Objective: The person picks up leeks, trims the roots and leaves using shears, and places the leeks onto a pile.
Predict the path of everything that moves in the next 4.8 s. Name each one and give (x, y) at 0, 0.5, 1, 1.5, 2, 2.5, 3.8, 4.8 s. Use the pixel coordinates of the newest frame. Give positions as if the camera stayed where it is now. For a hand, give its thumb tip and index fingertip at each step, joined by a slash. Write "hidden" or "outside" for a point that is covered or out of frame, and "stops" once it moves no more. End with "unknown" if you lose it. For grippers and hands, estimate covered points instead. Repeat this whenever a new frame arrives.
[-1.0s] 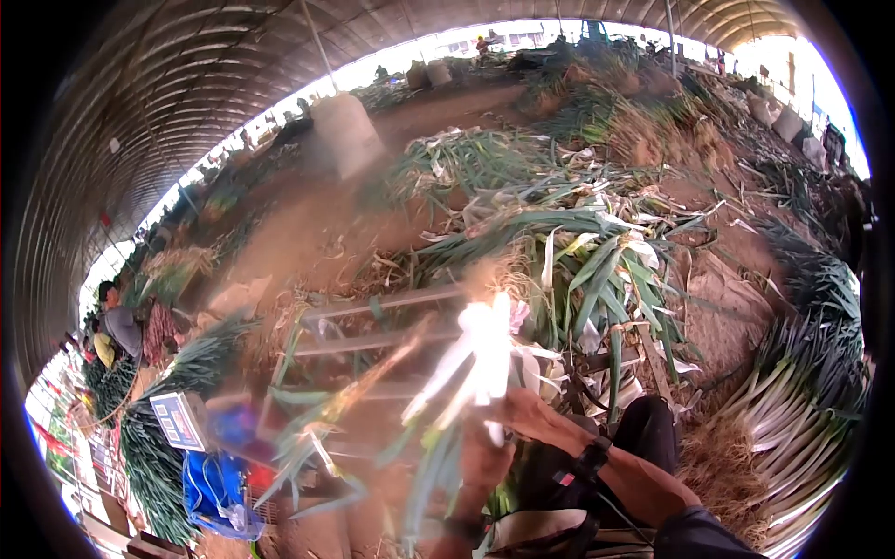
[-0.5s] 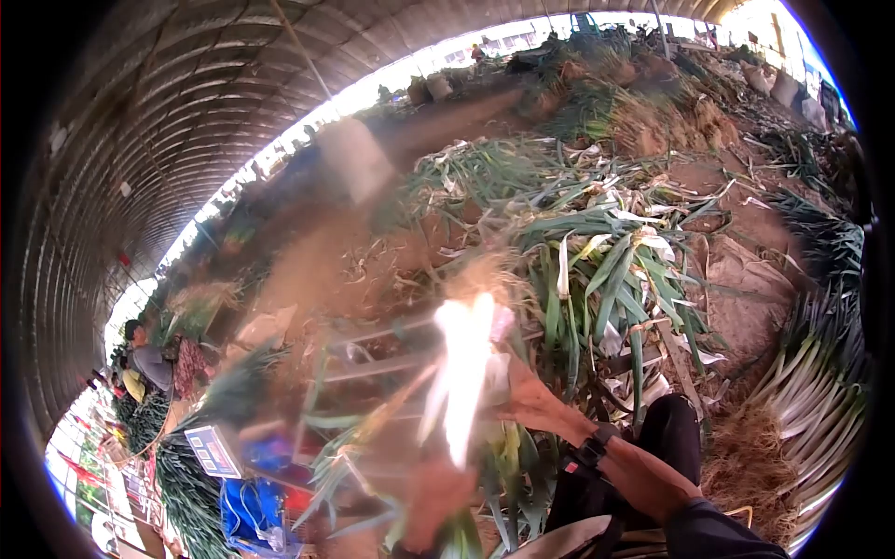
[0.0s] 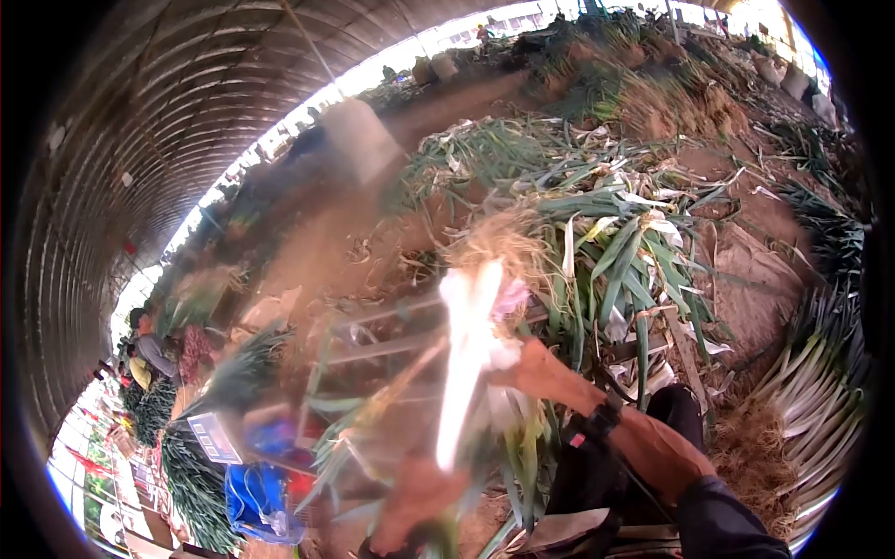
bunch of white-stalked leeks: (459, 398) (490, 465) (469, 509) (441, 505) (458, 488) (490, 476) (503, 474) (524, 460)
bunch of peeled outer leek leaves: (515, 433) (542, 413) (576, 347) (532, 169) (539, 334) stops
left hand: (464, 470)/(450, 432) (470, 533)/(457, 499) (472, 528)/(460, 498) (466, 554)/(455, 529) (478, 545)/(472, 522) (501, 528)/(479, 499) (497, 543)/(505, 522) (525, 504)/(540, 479)
right hand: (493, 362)/(494, 353) (530, 325)/(530, 321) (608, 245)/(611, 249) (560, 120)/(550, 104) (505, 422)/(504, 404) (488, 445)/(495, 417) (570, 355)/(565, 346) (538, 439)/(515, 434)

